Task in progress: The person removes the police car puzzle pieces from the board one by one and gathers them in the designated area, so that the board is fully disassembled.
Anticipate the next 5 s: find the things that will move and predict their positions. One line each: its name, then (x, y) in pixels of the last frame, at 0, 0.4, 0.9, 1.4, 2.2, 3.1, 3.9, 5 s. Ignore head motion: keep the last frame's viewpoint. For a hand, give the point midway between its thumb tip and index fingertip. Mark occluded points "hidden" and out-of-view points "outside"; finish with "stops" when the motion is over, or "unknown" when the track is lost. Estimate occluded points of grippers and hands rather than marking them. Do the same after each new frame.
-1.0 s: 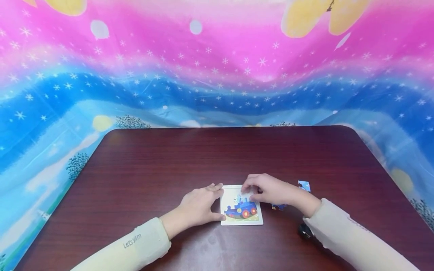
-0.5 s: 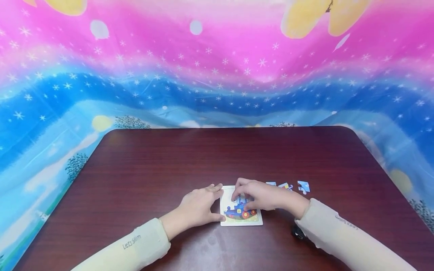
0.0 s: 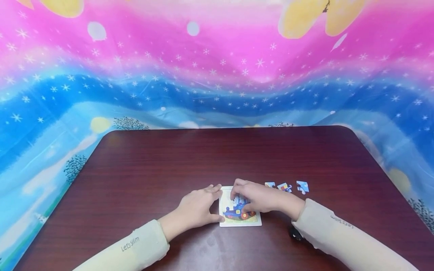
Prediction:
blue puzzle piece with cartoon eye and yellow tab: (239, 205) (239, 205) (240, 204) (240, 203) (244, 201) (270, 196) (289, 199) (293, 207)
right hand: (239, 208) (239, 208) (239, 207) (239, 203) (245, 200) (270, 192) (288, 194) (293, 197)

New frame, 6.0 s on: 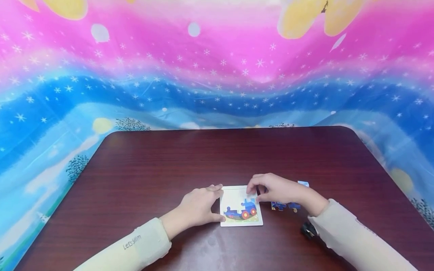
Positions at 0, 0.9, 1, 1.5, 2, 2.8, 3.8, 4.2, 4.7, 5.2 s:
light and dark blue edge puzzle piece: (250, 205) (250, 204) (250, 205) (250, 204) (249, 203) (250, 203) (268, 200) (282, 198) (300, 196) (310, 201)
right hand: (255, 199) (249, 210) (249, 211) (250, 211) (249, 206) (249, 204) (266, 199) (280, 197) (299, 193) (310, 197)

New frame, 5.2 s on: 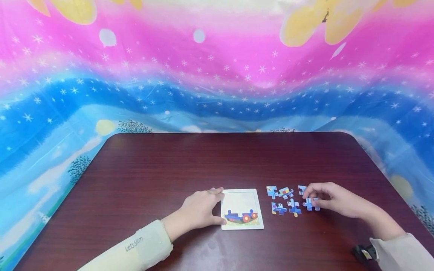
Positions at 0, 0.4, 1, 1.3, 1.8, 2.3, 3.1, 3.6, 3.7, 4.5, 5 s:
right hand: (310, 201) (310, 204) (314, 203) (314, 201) (291, 197) (259, 197) (237, 213) stops

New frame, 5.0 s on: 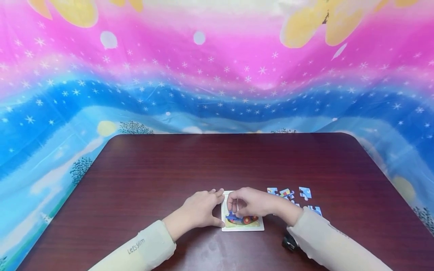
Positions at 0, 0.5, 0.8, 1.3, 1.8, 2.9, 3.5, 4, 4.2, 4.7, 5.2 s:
corner puzzle piece with blue car nose and yellow ground: (231, 221) (232, 221) (233, 220) (241, 216) (257, 215) (284, 228) stops
right hand: (236, 215) (236, 216) (237, 214) (244, 210) (260, 209) (288, 222) (284, 216) (259, 212) (252, 215) (250, 220) (250, 220)

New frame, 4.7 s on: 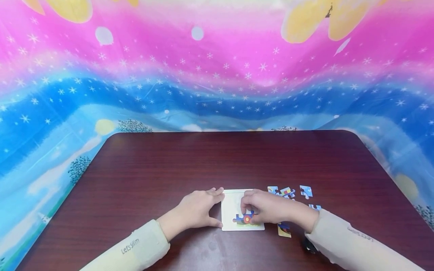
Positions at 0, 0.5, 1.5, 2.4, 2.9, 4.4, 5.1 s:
edge puzzle piece with red front wheel: (243, 221) (243, 220) (242, 221) (246, 215) (259, 213) (301, 226) (303, 230)
right hand: (251, 220) (250, 220) (247, 222) (251, 214) (264, 211) (307, 225) (307, 226)

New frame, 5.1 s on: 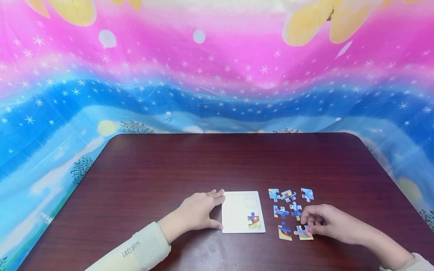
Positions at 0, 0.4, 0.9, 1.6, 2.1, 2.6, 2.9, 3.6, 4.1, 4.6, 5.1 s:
corner puzzle piece with red rear wheel and grass: (254, 221) (254, 221) (254, 221) (254, 221) (254, 221) (254, 221) (253, 222) (254, 222) (255, 220) (261, 218) (276, 221)
right hand: (308, 229) (308, 226) (296, 220) (269, 214) (255, 216) (253, 217) (252, 217) (253, 220) (254, 219) (260, 218) (275, 220)

